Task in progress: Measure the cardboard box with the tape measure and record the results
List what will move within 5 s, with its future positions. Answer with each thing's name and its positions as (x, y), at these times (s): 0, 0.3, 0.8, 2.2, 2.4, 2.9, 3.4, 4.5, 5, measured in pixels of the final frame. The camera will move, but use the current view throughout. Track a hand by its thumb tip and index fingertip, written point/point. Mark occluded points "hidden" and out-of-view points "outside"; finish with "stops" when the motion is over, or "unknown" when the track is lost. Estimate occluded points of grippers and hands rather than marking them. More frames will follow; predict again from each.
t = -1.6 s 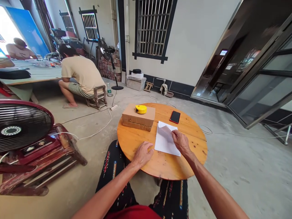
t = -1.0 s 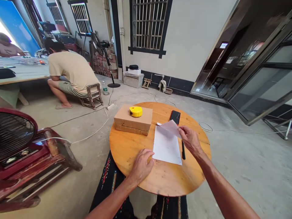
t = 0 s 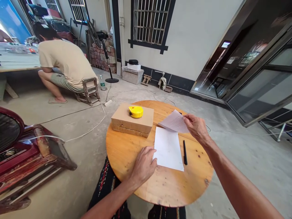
stack of white paper sheets: (169, 146) (170, 147) (173, 147) outside outside outside outside (125, 208) (126, 187)
left hand: (154, 160)/(158, 153) (160, 145)/(161, 133) (163, 134)/(158, 122) outside outside outside outside (116, 183)/(117, 183) (119, 169)/(127, 167)
right hand: (185, 119)/(182, 120) (187, 121)/(184, 122) (204, 126)/(199, 127) outside (228, 175)/(222, 174) (171, 173)/(171, 176) (158, 185)/(155, 181) (145, 194)/(146, 190) unknown

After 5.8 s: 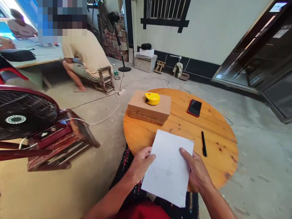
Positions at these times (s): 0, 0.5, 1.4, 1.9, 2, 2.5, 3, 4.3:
stack of white paper sheets: (169, 167) (171, 164) (172, 166) (180, 156) (181, 153) (181, 150) (193, 147) (193, 147)
black pen: (204, 144) (204, 144) (204, 144) (204, 144) (204, 144) (204, 144) (204, 137) (202, 134)
left hand: (158, 156)/(160, 153) (159, 155)/(160, 151) (158, 157)/(160, 152) (157, 149)/(156, 136) (160, 152)/(164, 141) (171, 166)/(174, 155) (173, 165)/(178, 154) (159, 152)/(162, 144)
right hand: (179, 148)/(176, 145) (181, 148)/(179, 146) (184, 146)/(181, 144) (191, 135)/(189, 141) (190, 133)/(189, 139) (178, 146)/(179, 137) (204, 141)/(206, 137) (209, 201)/(207, 214)

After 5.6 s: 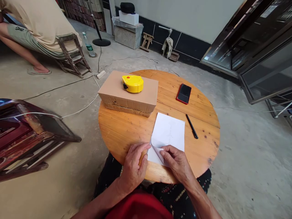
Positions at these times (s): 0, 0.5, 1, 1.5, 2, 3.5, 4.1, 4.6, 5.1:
stack of white paper sheets: (167, 137) (168, 140) (172, 141) (172, 141) (170, 141) (170, 141) (170, 141) (170, 139) (173, 141)
left hand: (145, 156)/(149, 145) (148, 155)/(154, 148) (149, 155)/(155, 148) (148, 155)/(155, 147) (149, 155)/(156, 144) (150, 153)/(158, 150) (149, 153)/(157, 150) (150, 153)/(156, 147) (149, 153)/(155, 148)
right hand: (161, 151)/(161, 155) (174, 145)/(175, 151) (216, 135)/(214, 137) (218, 137)/(219, 138) (194, 161)/(190, 163) (188, 169)/(185, 168) (188, 171)/(188, 172) (168, 161)/(163, 153) (213, 153)/(210, 147)

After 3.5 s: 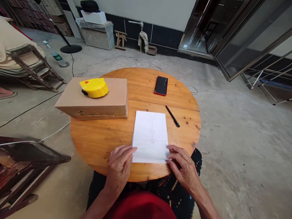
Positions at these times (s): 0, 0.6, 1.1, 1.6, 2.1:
right hand: (171, 159)/(168, 159) (172, 161)/(171, 162) (150, 157)/(144, 151) (188, 138)/(187, 132) (199, 137)/(199, 132)

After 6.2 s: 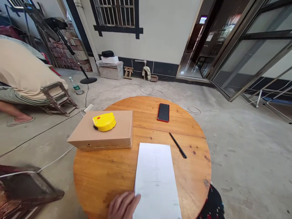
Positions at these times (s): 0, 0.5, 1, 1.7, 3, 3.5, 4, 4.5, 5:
black pen: (178, 145) (176, 141) (178, 155) (167, 158) (158, 153) (156, 153) (156, 151) (160, 147) (166, 157)

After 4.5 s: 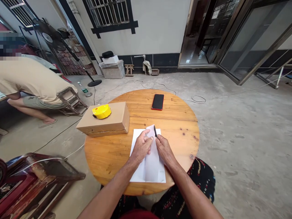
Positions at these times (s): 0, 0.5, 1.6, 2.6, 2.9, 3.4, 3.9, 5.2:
stack of white paper sheets: (149, 158) (149, 157) (147, 156) (145, 153) (147, 153) (147, 154) (156, 154) (147, 152)
black pen: (156, 133) (161, 140) (160, 140) (168, 164) (155, 206) (161, 202) hidden (162, 207)
left hand: (154, 137)/(150, 130) (153, 139)/(151, 130) (155, 148)/(157, 135) (158, 148)/(158, 136) (157, 148)/(158, 136) (157, 147)/(157, 136) (166, 150)/(165, 138) (160, 149)/(157, 136)
right hand: (154, 137)/(155, 143) (159, 144)/(159, 142) (162, 145)/(161, 139) (166, 170)/(164, 164) (169, 204)/(155, 189) (169, 199)/(161, 191) unknown

